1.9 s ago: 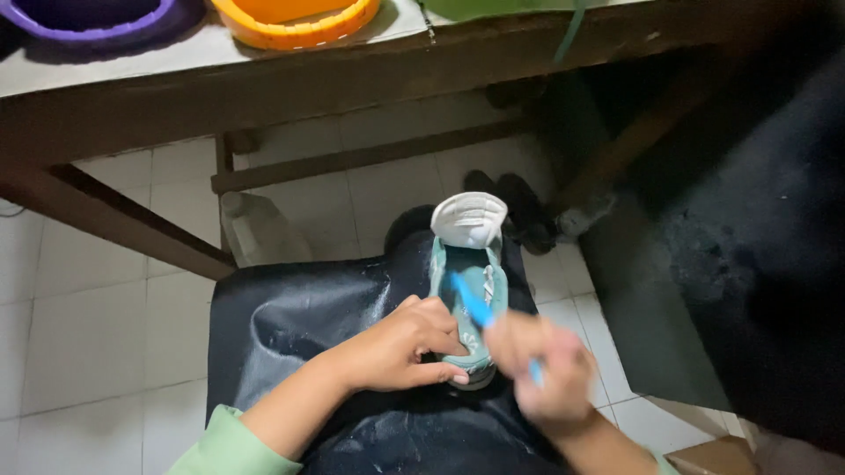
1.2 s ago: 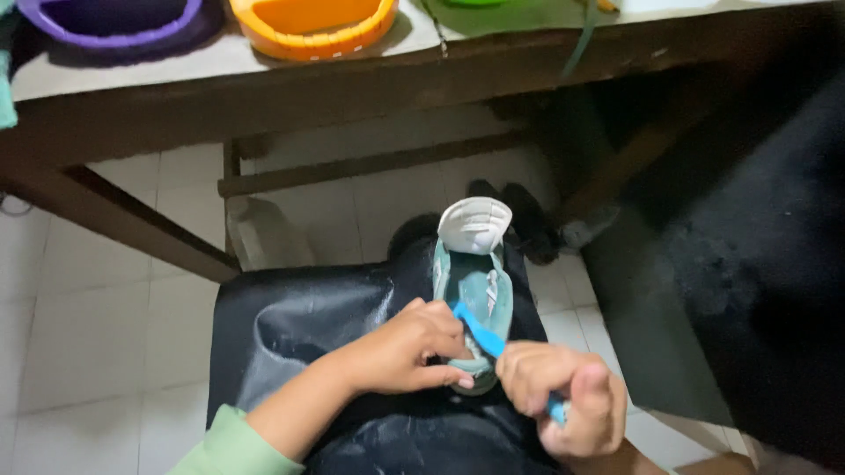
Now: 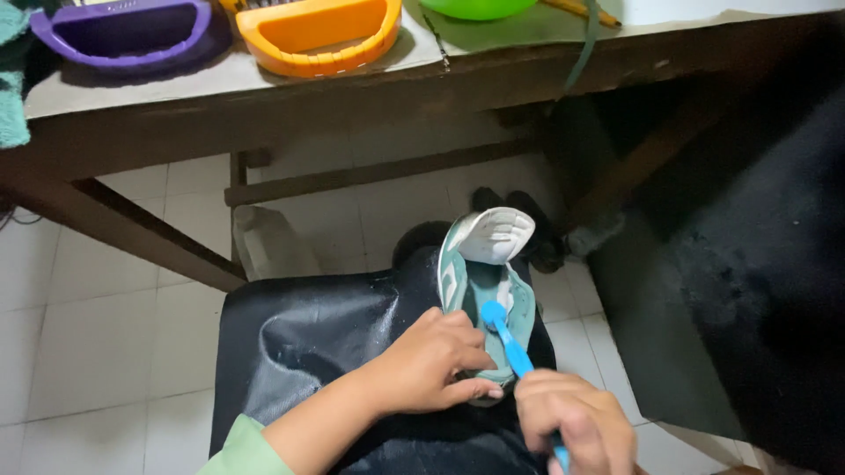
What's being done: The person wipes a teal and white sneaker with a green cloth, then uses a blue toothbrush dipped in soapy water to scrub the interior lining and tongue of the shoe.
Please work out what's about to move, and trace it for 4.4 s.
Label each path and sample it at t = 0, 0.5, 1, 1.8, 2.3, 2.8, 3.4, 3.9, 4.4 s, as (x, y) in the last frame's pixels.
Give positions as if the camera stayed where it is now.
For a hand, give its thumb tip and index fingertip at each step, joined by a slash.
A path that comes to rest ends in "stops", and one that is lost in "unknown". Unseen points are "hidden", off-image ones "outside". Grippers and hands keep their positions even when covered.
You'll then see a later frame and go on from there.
blue toothbrush: (520, 362) (525, 351) (528, 338) (519, 305) (523, 312) (514, 302) (512, 319) (515, 325) (508, 330)
left hand: (499, 393)/(485, 382) (518, 393)/(488, 381) (514, 394)/(489, 382) (498, 391)/(482, 377) (508, 389)/(480, 377) (500, 388)/(481, 378) (495, 388)/(478, 375) stops
right hand: (590, 423)/(586, 440) (557, 395)/(544, 424) (553, 391)/(542, 431) (542, 347)/(525, 374) (568, 361)/(534, 386) (548, 343)/(520, 360) (551, 307)/(510, 342) (539, 338)/(522, 351) (549, 327)/(509, 359)

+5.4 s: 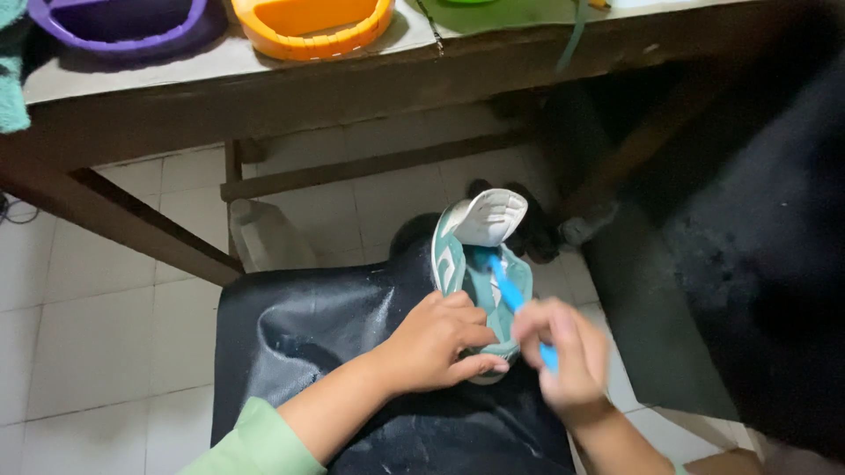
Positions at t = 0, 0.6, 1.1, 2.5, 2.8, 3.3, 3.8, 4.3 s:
teal and white sneaker: (482, 280) (479, 281) (476, 283) (481, 276) (474, 276) (475, 277) (460, 252) (471, 200)
blue toothbrush: (516, 302) (501, 305) (498, 320) (509, 280) (499, 294) (503, 307) (555, 303) outside
left hand: (504, 371)/(475, 361) (492, 371)/(479, 360) (487, 372)/(477, 360) (502, 362)/(480, 351) (500, 369)/(472, 358) (491, 364)/(469, 354) (478, 345)/(458, 323) (492, 308)/(461, 284)
right hand: (567, 322)/(519, 335) (540, 306)/(501, 312) (548, 312)/(505, 314) (548, 291)/(517, 276) (530, 294)/(500, 281) (543, 286)/(511, 274) (778, 329)/(673, 355) outside

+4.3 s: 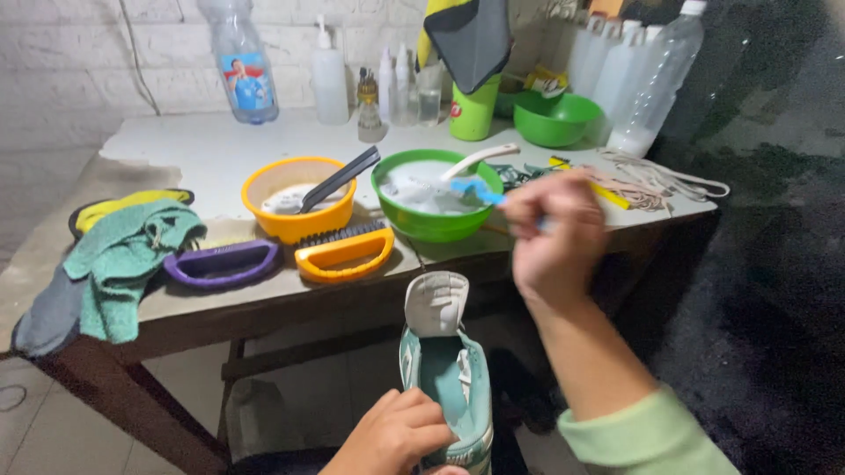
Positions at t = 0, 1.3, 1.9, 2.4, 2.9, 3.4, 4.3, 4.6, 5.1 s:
teal and white sneaker: (445, 376) (461, 444) (472, 452) (472, 445) (466, 452) (461, 454) (448, 449) stops
blue toothbrush: (494, 199) (582, 238) outside outside outside outside (465, 467) outside outside
left hand: (468, 474)/(442, 452) outside outside outside outside outside outside stops
right hand: (553, 195)/(539, 215) (696, 250)/(695, 275) outside outside outside (512, 461)/outside (509, 449)/outside (486, 464)/outside (502, 457)/outside

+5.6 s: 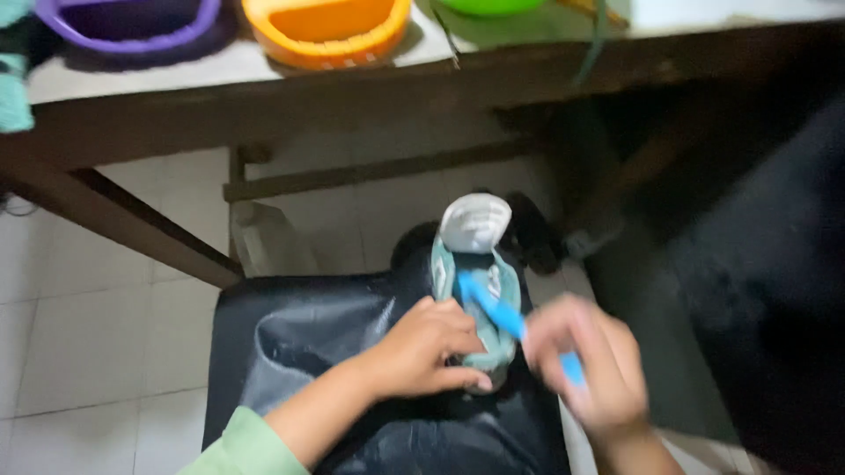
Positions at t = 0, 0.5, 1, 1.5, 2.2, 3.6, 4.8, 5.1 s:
blue toothbrush: (512, 322) (512, 308) (517, 311) (526, 312) (495, 291) (512, 320) (480, 356) (466, 350)
left hand: (489, 384)/(473, 363) (496, 385)/(477, 364) (504, 385)/(481, 364) (514, 383)/(490, 361) (497, 382)/(474, 365) (462, 315)/(465, 309) (442, 279)/(445, 311) (441, 283)/(442, 313)
right hand: (569, 310)/(526, 341) (571, 314)/(520, 340) (566, 336)/(518, 361) (589, 328)/(533, 349) (550, 302)/(504, 331) (577, 310)/(523, 341) (515, 383)/(506, 425) (479, 382)/(488, 431)

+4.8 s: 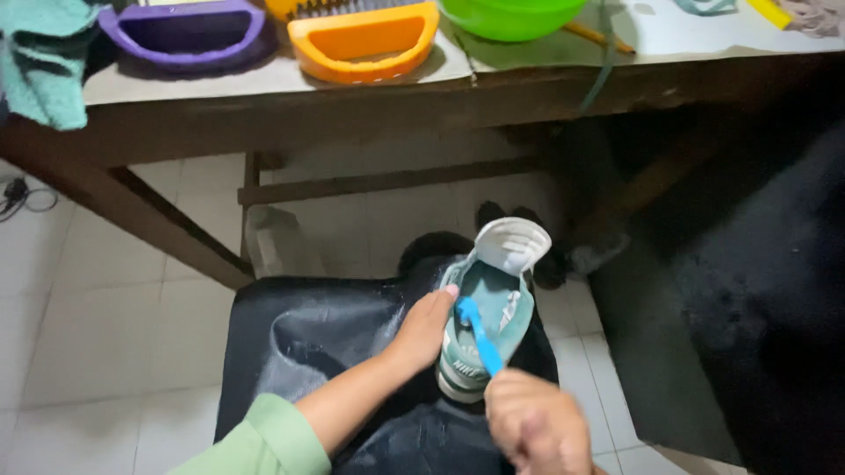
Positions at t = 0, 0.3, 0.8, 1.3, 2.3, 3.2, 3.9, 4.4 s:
blue toothbrush: (491, 356) (477, 349) (487, 353) (502, 340) (512, 322) (516, 325) (513, 348) (515, 320)
left hand: (451, 285)/(453, 316) (450, 289)/(450, 318) (447, 289)/(453, 313) (445, 292)/(453, 305) (456, 289)/(449, 265) (462, 291)/(430, 247) stops
right hand: (524, 381)/(514, 423) (490, 379)/(498, 428) (533, 348)/(527, 424) (553, 321)/(529, 390) (559, 334)/(519, 384) (549, 345)/(508, 393) (559, 335)/(507, 377) (553, 343)/(509, 368)

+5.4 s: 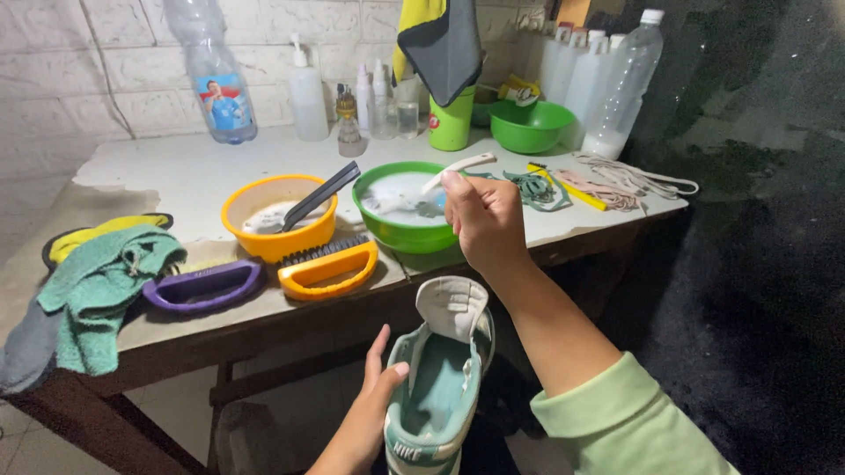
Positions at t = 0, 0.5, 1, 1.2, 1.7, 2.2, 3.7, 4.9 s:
teal and white sneaker: (440, 380) (436, 381) (431, 386) (433, 391) (425, 418) outside outside outside
blue toothbrush: (440, 202) (440, 204) (473, 197) (491, 196) (537, 192) outside outside outside
left hand: (401, 358)/(387, 328) (399, 370)/(384, 335) (396, 367)/(378, 336) (398, 369)/(378, 335) (395, 394)/(396, 385) outside outside outside
right hand: (449, 178)/(465, 234) (451, 178)/(463, 234) (542, 157)/(529, 198) (558, 145)/(546, 188) (648, 148)/(636, 183) (532, 437)/(530, 473) (550, 417)/(548, 472) (551, 406)/(550, 454)

